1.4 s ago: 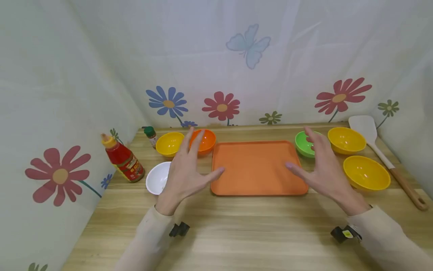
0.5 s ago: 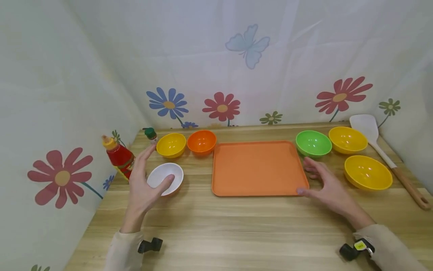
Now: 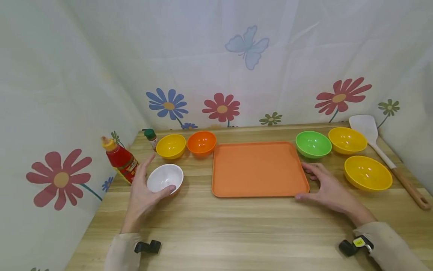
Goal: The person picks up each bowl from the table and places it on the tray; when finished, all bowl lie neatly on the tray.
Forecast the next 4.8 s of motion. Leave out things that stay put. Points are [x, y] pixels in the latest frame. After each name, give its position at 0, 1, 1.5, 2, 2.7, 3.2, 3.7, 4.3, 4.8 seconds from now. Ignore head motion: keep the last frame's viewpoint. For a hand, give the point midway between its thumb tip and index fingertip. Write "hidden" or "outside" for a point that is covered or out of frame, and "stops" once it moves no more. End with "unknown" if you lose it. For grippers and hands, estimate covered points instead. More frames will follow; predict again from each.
white bowl: [165, 180] [165, 180] [169, 177] [186, 167] [224, 148] [249, 141] [266, 135] [277, 138] [282, 143]
left hand: [162, 168] [163, 179] [167, 175] [184, 166] [220, 147] [244, 140] [260, 134] [270, 137] [275, 142]

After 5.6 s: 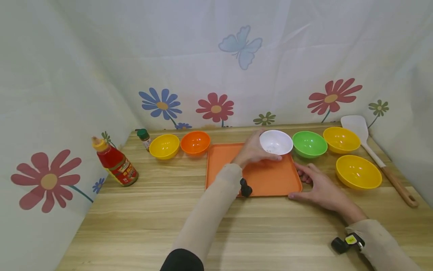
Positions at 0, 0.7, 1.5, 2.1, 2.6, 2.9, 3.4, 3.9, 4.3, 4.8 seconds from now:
left hand: [269, 143] [256, 134] [211, 131] [169, 126] [159, 134] [158, 140] [159, 145] [159, 146] [159, 147] [159, 141]

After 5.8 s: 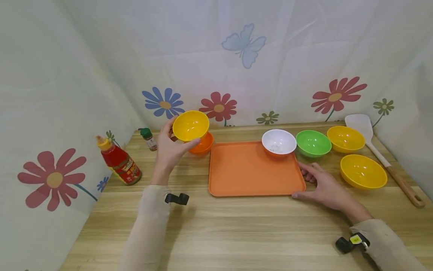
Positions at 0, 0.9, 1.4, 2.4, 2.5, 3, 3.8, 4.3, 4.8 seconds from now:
yellow bowl: [191, 126] [235, 137] [244, 143] stops
left hand: [186, 126] [227, 136] [237, 142] [238, 143] [237, 142] [230, 131] [191, 118] [187, 127] [188, 135]

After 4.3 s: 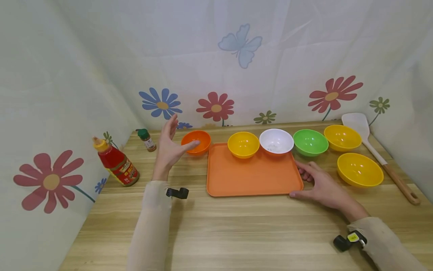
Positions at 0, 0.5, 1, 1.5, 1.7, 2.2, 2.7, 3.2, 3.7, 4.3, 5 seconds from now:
orange bowl: [196, 143] [196, 143] [196, 142] [196, 142] [196, 142] [196, 141] [200, 139] [207, 141] [212, 144] [214, 145] [216, 146]
left hand: [184, 127] [186, 136] [189, 141] [190, 142] [190, 142] [191, 141] [194, 139] [201, 142] [206, 144] [208, 145] [210, 146]

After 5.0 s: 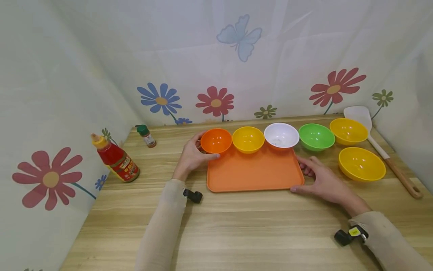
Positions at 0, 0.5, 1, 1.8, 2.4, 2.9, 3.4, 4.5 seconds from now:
left hand: [210, 142] [209, 142] [206, 138] [197, 126] [199, 156] [208, 171] [211, 174] unknown
right hand: [287, 171] [287, 171] [287, 171] [287, 171] [287, 171] [287, 171] [287, 171] [298, 158]

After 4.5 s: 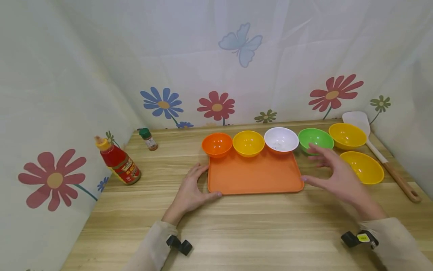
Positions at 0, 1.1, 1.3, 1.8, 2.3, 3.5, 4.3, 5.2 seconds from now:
yellow bowl: [362, 168] [362, 168] [362, 168] [361, 169] [360, 169] [301, 148] [250, 151] [221, 165]
right hand: [298, 161] [361, 153] [362, 158] [357, 165] [357, 166] [298, 148] [248, 153] [221, 165]

